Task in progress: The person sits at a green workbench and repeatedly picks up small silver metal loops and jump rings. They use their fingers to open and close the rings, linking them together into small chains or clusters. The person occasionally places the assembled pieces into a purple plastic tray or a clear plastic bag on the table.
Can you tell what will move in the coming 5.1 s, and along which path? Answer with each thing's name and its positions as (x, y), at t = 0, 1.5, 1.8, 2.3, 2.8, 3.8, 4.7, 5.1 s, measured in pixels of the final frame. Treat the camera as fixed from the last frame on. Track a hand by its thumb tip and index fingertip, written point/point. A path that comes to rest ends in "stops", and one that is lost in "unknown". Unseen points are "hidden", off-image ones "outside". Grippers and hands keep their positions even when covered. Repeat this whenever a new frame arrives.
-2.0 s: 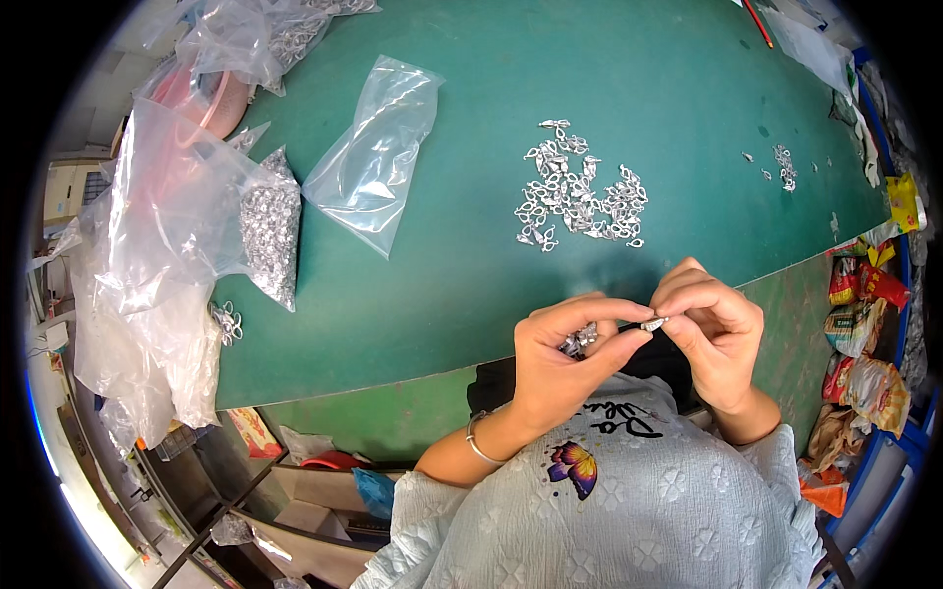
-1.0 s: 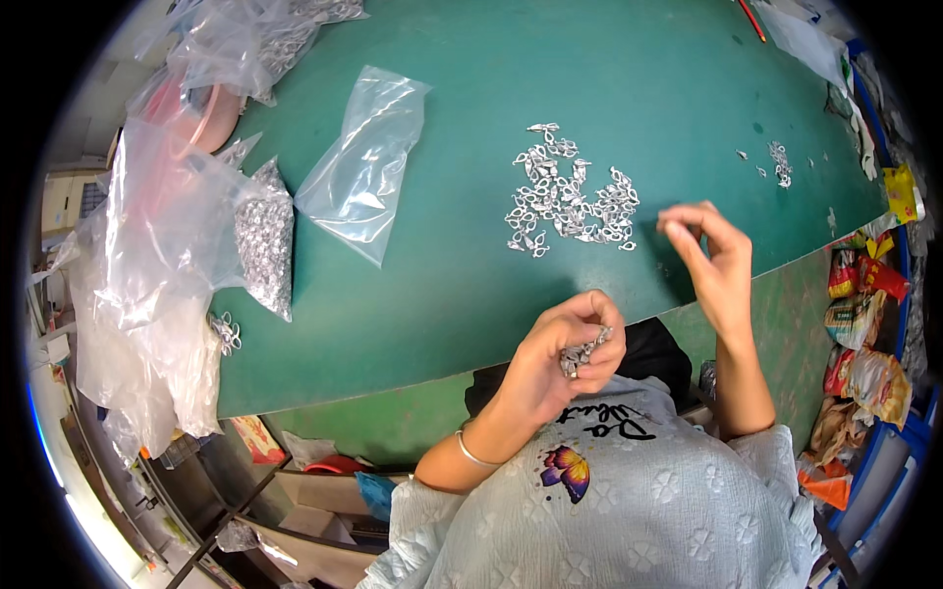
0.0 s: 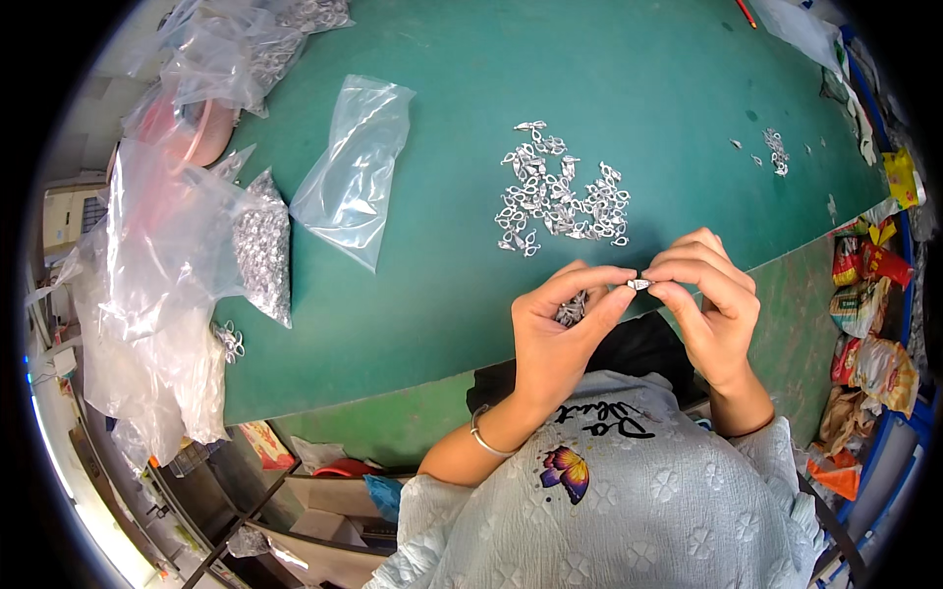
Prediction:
handful of silver clasps: (572, 308) (574, 293) (576, 309) (566, 302) (557, 295) (564, 295) (531, 291) (520, 292)
silver clasp: hidden (637, 249) (639, 283) (654, 232) (746, 171) stops
left hand: (623, 294)/(626, 277) (618, 274)/(617, 252) (626, 293)/(629, 279) (615, 286)/(612, 261) (586, 266)/(598, 260) (599, 270)/(610, 260) (562, 255)/(572, 243) (505, 234)/(532, 222)
right hand: (650, 286)/(655, 274) (644, 262)/(648, 245) (645, 290)/(654, 265) (669, 242)/(670, 225) (651, 189)/(654, 170) (634, 186)/(629, 175) (631, 195)/(624, 183) (522, 38)/(508, 27)

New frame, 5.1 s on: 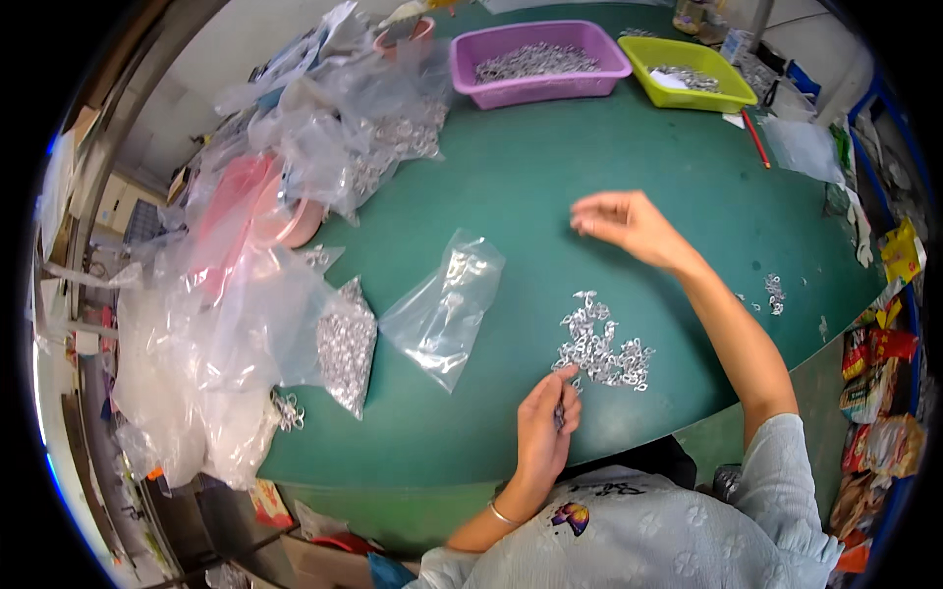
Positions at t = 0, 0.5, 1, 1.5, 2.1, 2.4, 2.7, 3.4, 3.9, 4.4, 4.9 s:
clear plastic bag: (446, 309) (453, 324) (456, 331) (456, 316) (473, 304) stops
handful of silver clasps: (560, 417) (561, 405) (522, 377) (489, 328) (448, 265) stops
left hand: (558, 376)/(577, 367) (554, 371)/(573, 358) (488, 366)/(495, 340) (467, 339)/(443, 304) (542, 396)/(502, 376) (494, 492)/(502, 497) (485, 516)/(487, 515) (501, 500)/(502, 501) (514, 480)/(514, 479) (512, 488)/(504, 479) (570, 507)/(568, 493)
right hand: (587, 216)/(576, 200) (478, 250)/(476, 238) (535, 334)/(547, 337) (517, 319)/(528, 325) (621, 332)/(619, 320) (687, 449)/(679, 448) (682, 450)/(676, 455) (663, 375)/(657, 383) (678, 405)/(670, 412) (677, 410)/(667, 417) (669, 394)/(660, 405)

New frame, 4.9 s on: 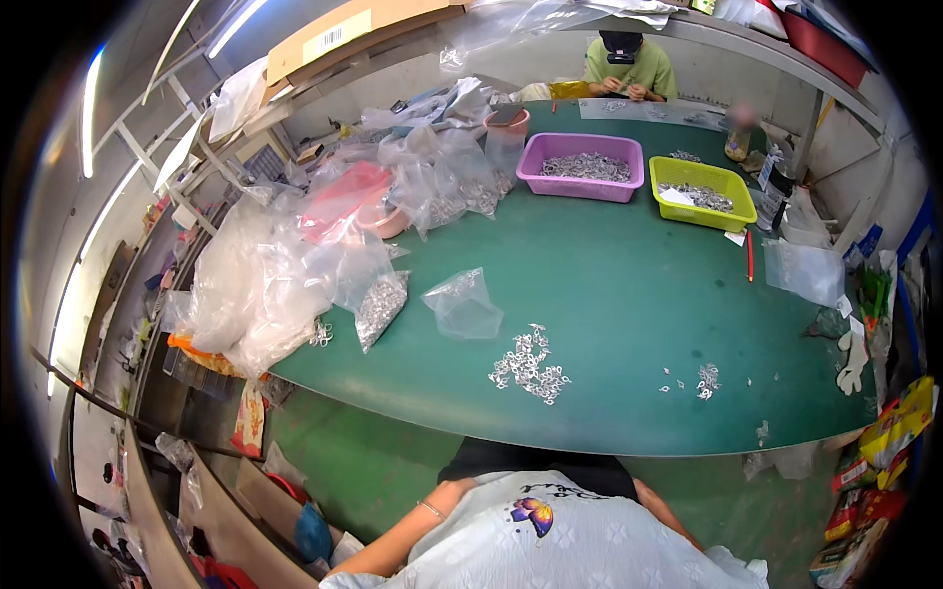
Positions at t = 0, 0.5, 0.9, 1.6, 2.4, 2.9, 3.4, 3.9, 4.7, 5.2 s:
pile of silver clasps: (529, 367) (529, 367) (529, 367) (551, 369) stops
silver clasp: hidden hidden hidden (546, 332) (549, 382) (543, 388) (549, 409) hidden hidden hidden
left hand: (474, 499)/(479, 489) (480, 490)/(486, 482) (495, 426)/(491, 400) (541, 367)/(545, 336) (542, 391)/(544, 372) (534, 394)/(536, 368) (544, 409)/(552, 412) (524, 408)/(535, 403) (537, 412)/(549, 407) (537, 415)/(547, 409)
right hand: (618, 477)/(607, 485) (619, 486)/(610, 494) (642, 491)/(633, 502) (556, 336)/(554, 327) (551, 389)/(557, 371) (542, 394)/(548, 380) (552, 413)/(556, 400) (578, 384)/(577, 377) (580, 390)/(583, 383) (578, 395)/(581, 385)

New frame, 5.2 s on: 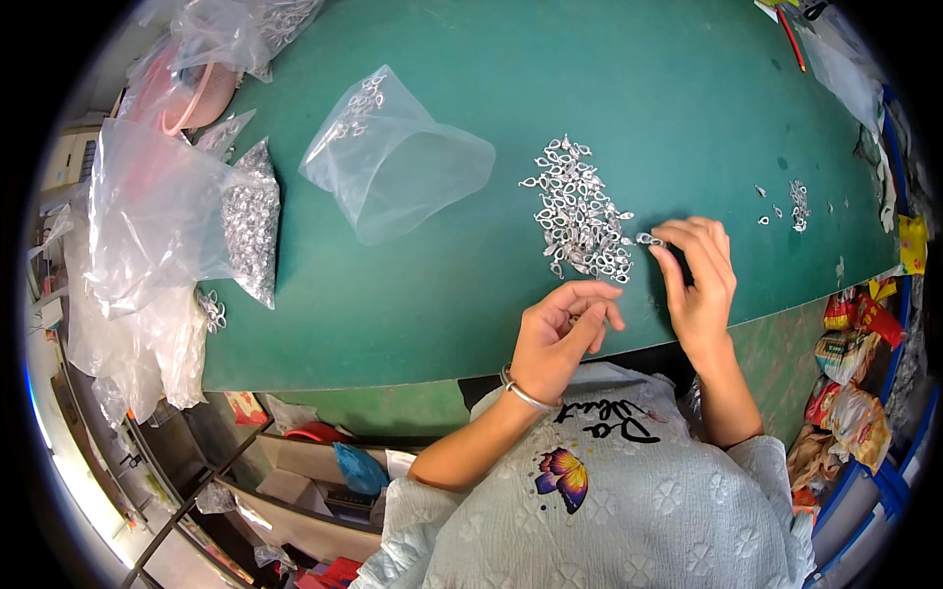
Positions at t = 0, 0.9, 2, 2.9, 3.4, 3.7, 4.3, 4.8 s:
silver clasp: (647, 239) (648, 311) (767, 238) stops
silver clasp: hidden hidden (673, 327) (627, 353) hidden hidden hidden hidden
silver clasp: hidden hidden hidden hidden (647, 255) (637, 319) (638, 332) (598, 319)
left hand: (605, 307)/(617, 289) (629, 319)/(635, 302) (658, 333)/(665, 320) (619, 341)/(631, 342) (611, 314)/(625, 294) (627, 331)/(630, 304) (631, 342)/(632, 321) (603, 317)/(620, 313)
right hand: (655, 249)/(661, 235) (644, 319)/(650, 301) (676, 332)/(678, 321) (665, 295)/(667, 285) (651, 263)/(655, 257) (638, 326)/(643, 309) (649, 331)/(652, 321) (659, 260)/(658, 242)

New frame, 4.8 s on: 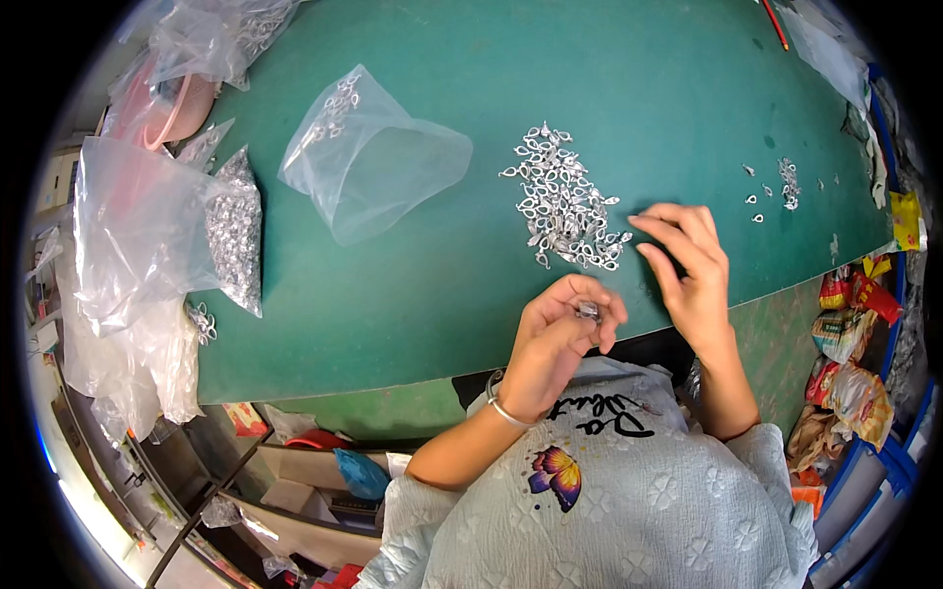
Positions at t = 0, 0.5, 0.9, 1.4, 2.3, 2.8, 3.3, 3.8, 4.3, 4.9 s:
silver clasp: (623, 237) (632, 306) (629, 311) (632, 318) (733, 197) stops
silver clasp: hidden hidden hidden hidden hidden (628, 244) (627, 311) (629, 317) (580, 315) hidden
silver clasp: hidden hidden hidden hidden hidden hidden hidden hidden (613, 245) (610, 315)
small handful of silver clasps: hidden hidden (571, 315) (572, 322) (560, 310) (555, 304) (574, 318) (568, 326) (577, 317) (559, 318)
left hand: (593, 307)/(610, 302) (624, 318)/(631, 292) (619, 317)/(620, 306) (622, 327)/(622, 311) (565, 285)/(582, 269) (580, 293)/(590, 278) (618, 319)/(625, 293) (620, 328)/(620, 307) (577, 292)/(600, 303) (538, 280)/(551, 256)
right hand: (647, 246)/(646, 227) (641, 305)/(627, 287) (638, 319)/(634, 305) (638, 325)/(638, 310) (653, 253)/(656, 235) (641, 251)/(645, 236) (636, 306)/(625, 306) (637, 311)/(630, 317) (630, 252)/(628, 237) (637, 298)/(637, 282)

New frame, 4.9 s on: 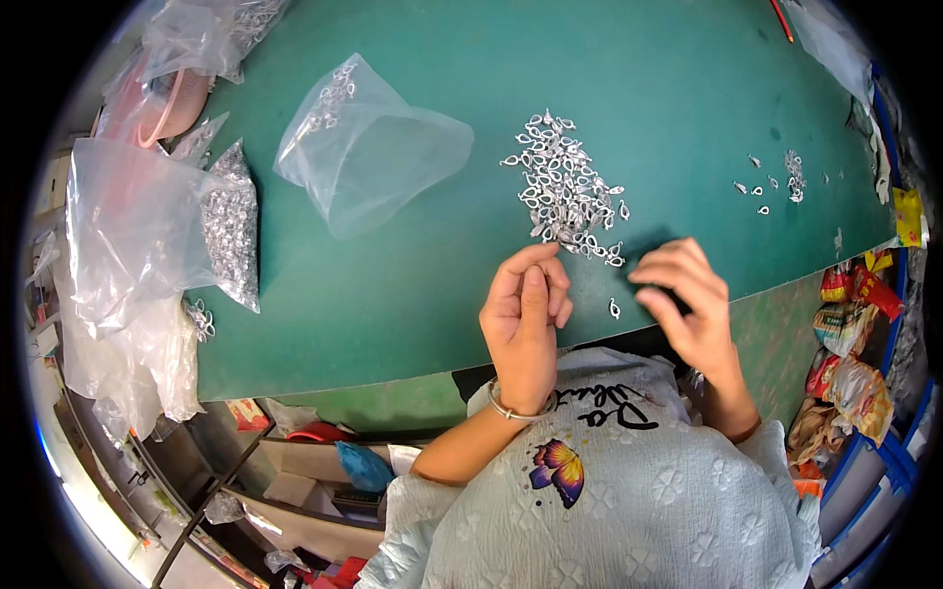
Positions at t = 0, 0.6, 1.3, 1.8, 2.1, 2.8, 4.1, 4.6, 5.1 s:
silver clasp: (614, 308) (606, 313) (621, 311) (626, 327) (627, 327) (630, 326) (619, 301) (844, 205) hidden
small handful of silver clasps: (563, 311) (546, 311) (557, 344) (564, 345) (562, 337) (559, 346) (570, 309) hidden hidden
left hand: (542, 271)/(554, 247) (582, 298)/(585, 279) (615, 319)/(611, 300) (615, 333)/(617, 311) (615, 333)/(616, 310) (610, 335)/(617, 321) (607, 298)/(615, 295) (613, 290)/(619, 271) (626, 281)/(632, 264)
right hand: (643, 290)/(642, 274) (615, 325)/(617, 301) (629, 311)/(621, 295) (626, 336)/(631, 314) (624, 336)/(632, 315) (627, 335)/(630, 316) (629, 310)/(616, 309) (840, 210)/(840, 213) (824, 188)/(830, 186)

